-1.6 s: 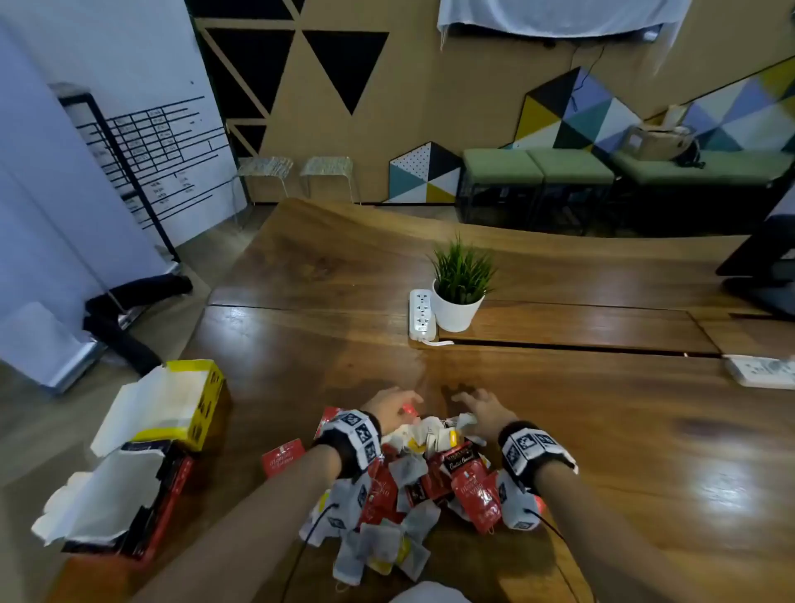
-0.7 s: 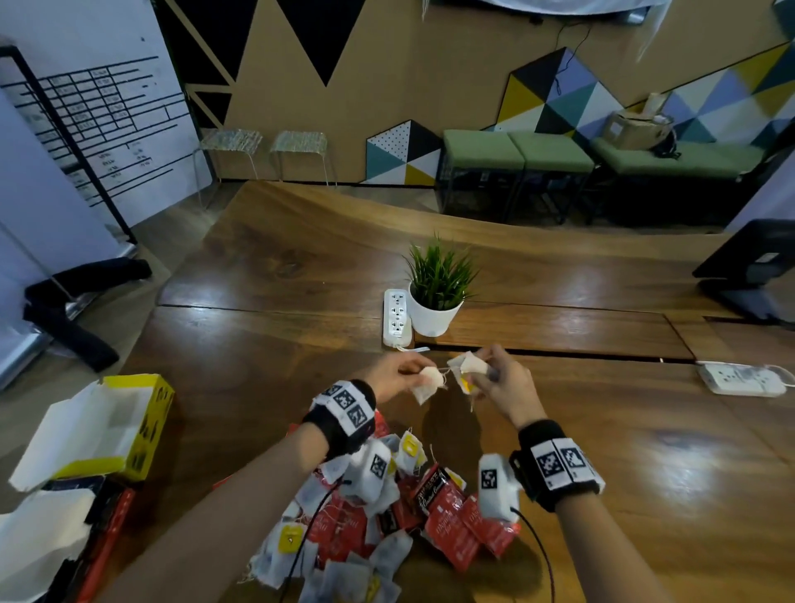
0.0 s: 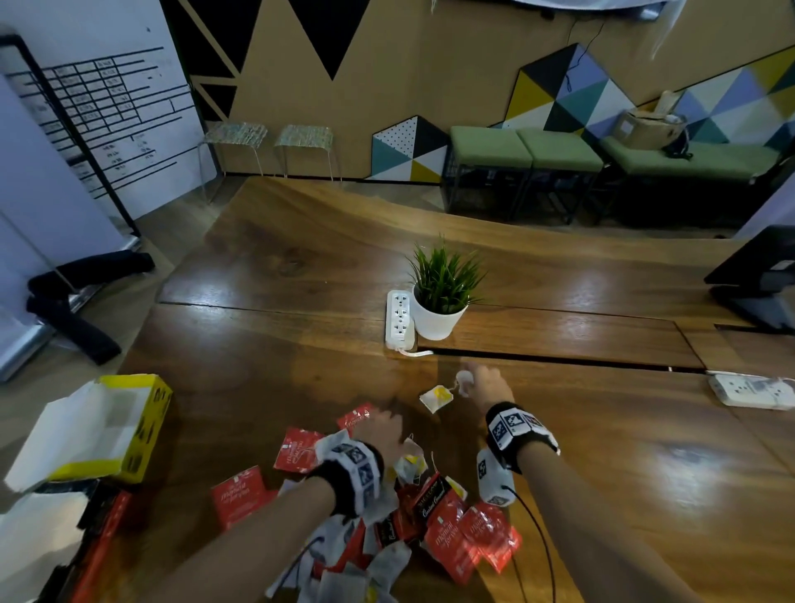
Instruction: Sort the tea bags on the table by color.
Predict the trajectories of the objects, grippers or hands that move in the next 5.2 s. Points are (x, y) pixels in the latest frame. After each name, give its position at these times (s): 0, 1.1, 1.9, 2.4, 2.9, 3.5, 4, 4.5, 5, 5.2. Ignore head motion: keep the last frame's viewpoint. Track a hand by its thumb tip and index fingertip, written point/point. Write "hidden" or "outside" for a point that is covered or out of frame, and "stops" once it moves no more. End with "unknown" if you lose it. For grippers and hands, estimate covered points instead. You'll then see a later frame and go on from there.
white tea bag with yellow tag: (465, 382) (479, 404) stops
bunch of yellow-tagged tea bags: hidden (440, 365) (418, 380) stops
bunch of red tea sachets: (462, 530) (462, 530) (442, 522) (452, 545) (467, 530) (316, 364) (283, 366) (291, 380) stops
red tea sachet: hidden hidden (364, 426) (368, 437) (377, 438) (270, 387) (265, 401) stops
left hand: (416, 448)/(394, 429) (449, 367)/(436, 355) (363, 408)/(356, 382) (354, 439)/(347, 429) (381, 441)/(371, 438) (257, 390)/(254, 377) (251, 459)/(258, 443) (325, 491)/(345, 447) (320, 490)/(325, 488) (328, 479)/(320, 486)
right hand: (467, 383)/(465, 364) (489, 451)/(479, 424) (441, 568)/(448, 471) (458, 538)/(448, 496) (474, 530)/(473, 513) (313, 367)/(322, 351) (281, 364)/(282, 346) (403, 447)/(403, 422) (431, 496)/(423, 500) (438, 492)/(433, 488)

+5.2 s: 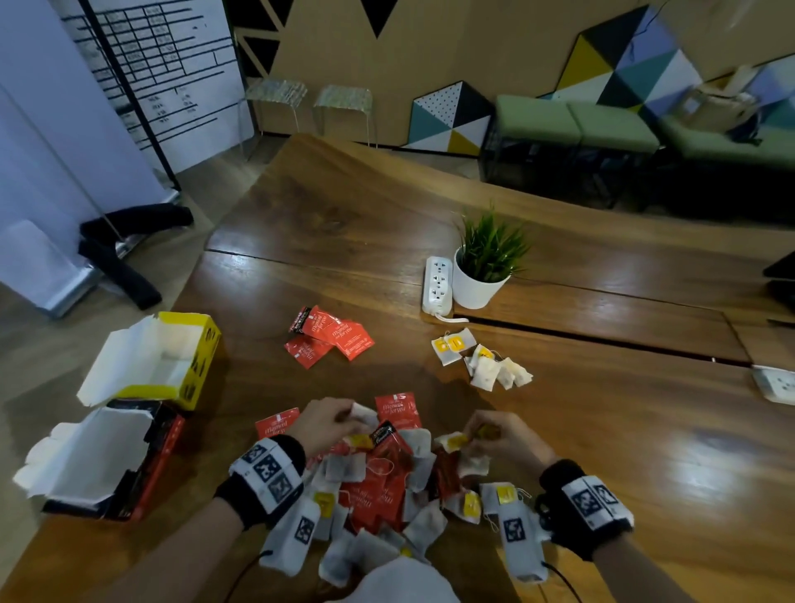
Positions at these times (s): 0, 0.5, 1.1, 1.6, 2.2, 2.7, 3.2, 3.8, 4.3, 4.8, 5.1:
white tea bag with yellow tag: (361, 423) (418, 394) hidden hidden hidden hidden hidden hidden hidden hidden hidden
bunch of yellow-tagged tea bags: (462, 448) (511, 409) (480, 349) (478, 361) stops
bunch of red tea sachets: hidden hidden hidden (296, 452) (289, 428) (290, 445) (302, 336) (312, 348) stops
bunch of red tea sachets: hidden hidden hidden (398, 413) (423, 407) (387, 423) (406, 417) (346, 356) stops
bunch of yellow-tagged tea bags: hidden hidden hidden hidden hidden hidden (308, 511) (308, 511) (324, 511) (283, 512) (295, 514)
bunch of yellow-tagged tea bags: hidden hidden hidden hidden hidden hidden hidden hidden (441, 486) (467, 485) (474, 464)
left hand: (368, 424)/(361, 430) (416, 396)/(425, 385) (386, 369)/(392, 358) (336, 431)/(336, 398) (290, 405)/(286, 400) (286, 425)/(283, 417) (295, 329)/(278, 315) (287, 492)/(324, 449) (319, 531)/(303, 472) (261, 515)/(256, 469) (276, 529)/(295, 467)
right hand: (471, 448)/(468, 443) (525, 412)/(514, 396) (485, 341)/(485, 336) (451, 417)/(447, 379) (430, 402)/(436, 395) (397, 414)/(408, 394) (411, 407)/(416, 392) (345, 335)/(370, 320) (457, 523)/(432, 454) (488, 482)/(470, 474) (489, 466)/(479, 457)

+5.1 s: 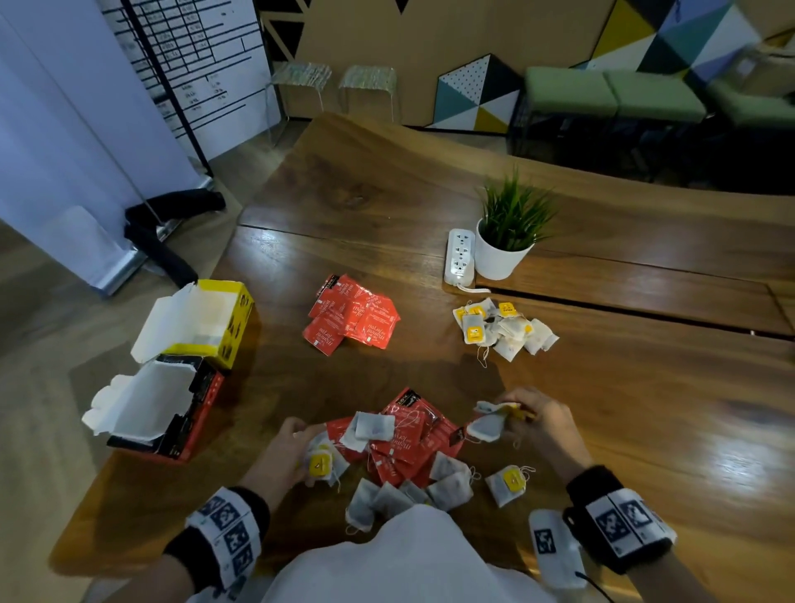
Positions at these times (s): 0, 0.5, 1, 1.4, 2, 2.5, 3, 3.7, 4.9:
bunch of yellow-tagged tea bags: (323, 460) (303, 424) (348, 400) (397, 322) (506, 310) hidden hidden hidden hidden
bunch of yellow-tagged tea bags: (492, 420) (530, 378) (487, 431) (491, 439) (548, 382) (516, 308) hidden hidden hidden
bunch of red tea sachets: (416, 435) (416, 435) (416, 435) (416, 435) (416, 435) (416, 435) (416, 435) (408, 448) (359, 313)
left hand: (306, 474)/(322, 421) (299, 426)/(303, 418) (357, 396)/(355, 396) (409, 317)/(413, 312) (501, 279)/(510, 301) (401, 324)/(409, 318) (344, 374)/(380, 347) (405, 425)/(410, 392) (279, 413)/(308, 368)
right hand: (506, 423)/(497, 413) (534, 374)/(521, 364) (488, 427)/(487, 427) (502, 432)/(483, 422) (550, 385)/(549, 377) (519, 319)/(513, 307) (453, 377)/(452, 361) (440, 429)/(449, 404) (378, 300)/(386, 298)

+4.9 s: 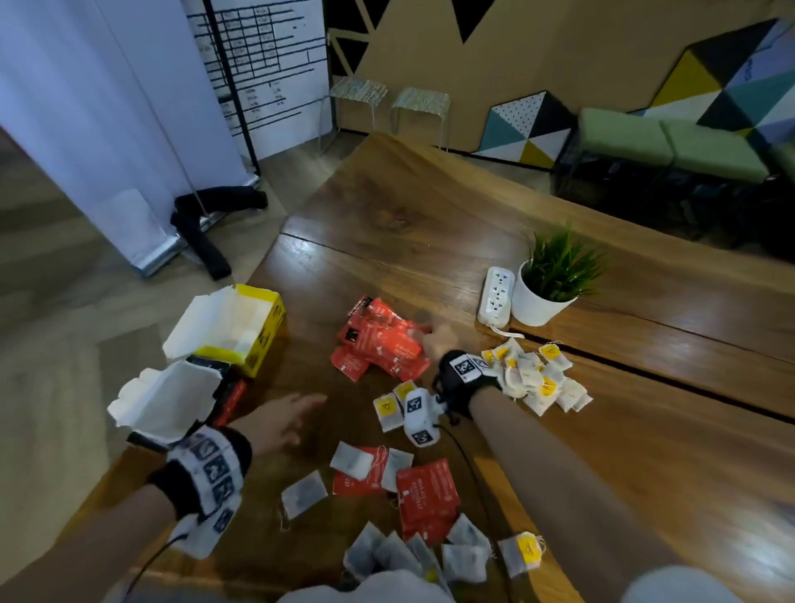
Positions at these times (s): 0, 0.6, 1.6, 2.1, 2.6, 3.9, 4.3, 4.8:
bunch of yellow-tagged tea bags: (325, 479) (318, 484) (403, 428) (514, 369) hidden hidden hidden hidden
bunch of yellow-tagged tea bags: (395, 405) (395, 412) (445, 430) (566, 364) hidden hidden hidden hidden
bunch of yellow-tagged tea bags: hidden hidden hidden (491, 554) (491, 554) (512, 519) (561, 414) (552, 380)
bunch of yellow-tagged tea bags: (388, 555) (388, 555) (388, 555) (388, 555) (388, 555) (410, 578) (408, 581) (452, 390)
left hand: (295, 435)/(330, 392) (288, 500)/(346, 466) (397, 427)/(395, 429) (507, 364)/(511, 357) (439, 389)/(458, 365) (385, 566)/(421, 559) (405, 571)/(442, 572) (453, 393)/(462, 376)
right hand: (409, 332)/(416, 330) (396, 457)/(385, 410) (446, 428)/(451, 424) (567, 357)/(578, 362) (556, 391)/(537, 363) (513, 521)/(516, 513) (551, 414)/(560, 409) (551, 391)/(559, 376)

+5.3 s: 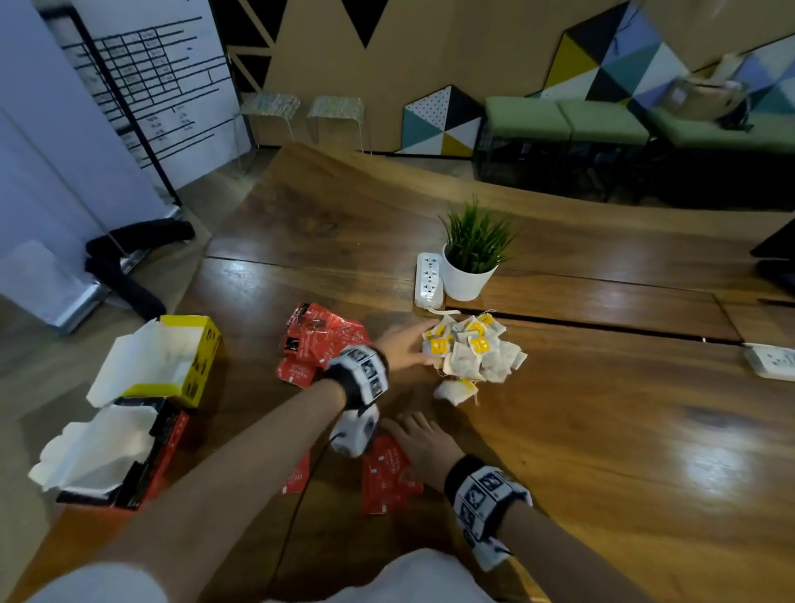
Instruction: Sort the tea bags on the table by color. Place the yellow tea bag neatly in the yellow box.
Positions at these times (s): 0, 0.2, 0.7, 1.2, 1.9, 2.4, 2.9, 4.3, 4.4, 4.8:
red tea sachet: (297, 474) (297, 474) (303, 473) (367, 505) (295, 322) hidden hidden hidden hidden hidden
bunch of red tea sachets: (389, 475) (388, 474) (388, 479) (456, 435) (353, 338) (344, 357) stops
heap of yellow-tagged tea bags: hidden (471, 354) (471, 354) (471, 354) (471, 354) (471, 354) (463, 355) (380, 465) (385, 467) (389, 479)
left hand: (433, 363)/(437, 322) (308, 399)/(291, 375) (312, 447)/(296, 435) (374, 501)/(379, 478) (313, 332)/(299, 331) (308, 318)/(300, 308) (430, 430)/(438, 348) (349, 457)/(358, 423) (366, 462)/(371, 440) (372, 455)/(371, 437)
right hand: (404, 472)/(385, 417) (403, 466)/(391, 421) (402, 468)/(391, 434) (449, 430)/(456, 417) (361, 333)/(371, 323) (362, 341)/(375, 332) (479, 357)/(490, 304) (423, 454)/(413, 412) (422, 459)/(417, 412) (413, 446)/(405, 422)

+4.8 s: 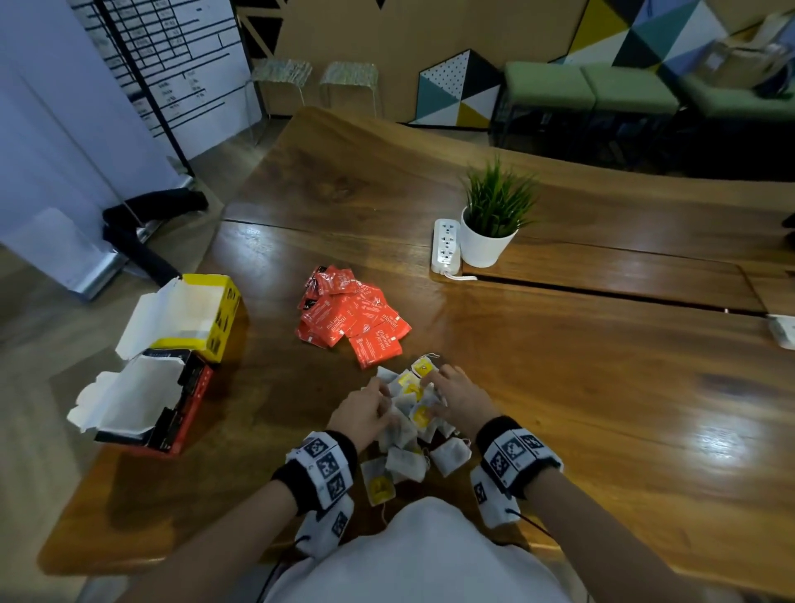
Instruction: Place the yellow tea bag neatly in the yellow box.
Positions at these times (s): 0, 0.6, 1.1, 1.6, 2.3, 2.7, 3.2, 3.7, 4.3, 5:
white tea bag with yellow tag: (390, 400) (382, 368) (429, 371) (433, 368) (428, 364) (421, 351) stops
white tea bag with yellow tag: (426, 379) (446, 356) (423, 332) (439, 322) (423, 336) (435, 338) (432, 341) hidden hidden hidden
white tea bag with yellow tag: hidden hidden hidden hidden hidden hidden hidden hidden (444, 330) (429, 367)
left hand: (390, 410)/(389, 394) (380, 372)/(391, 347) (420, 371)/(431, 351) (435, 371)/(442, 349) (424, 368)/(435, 351) (425, 361)/(422, 345) (429, 362)/(427, 341) (413, 342)/(423, 340) (422, 372)/(424, 357) (417, 357)/(425, 353)
right hand: (430, 403)/(422, 381) (454, 354)/(452, 348) (432, 324)/(426, 322) (444, 314)/(439, 311) (432, 340)/(433, 328) (439, 338)/(444, 338) (440, 349)/(444, 339) (403, 348)/(411, 326) (451, 333)/(457, 307) (433, 360)/(437, 352)

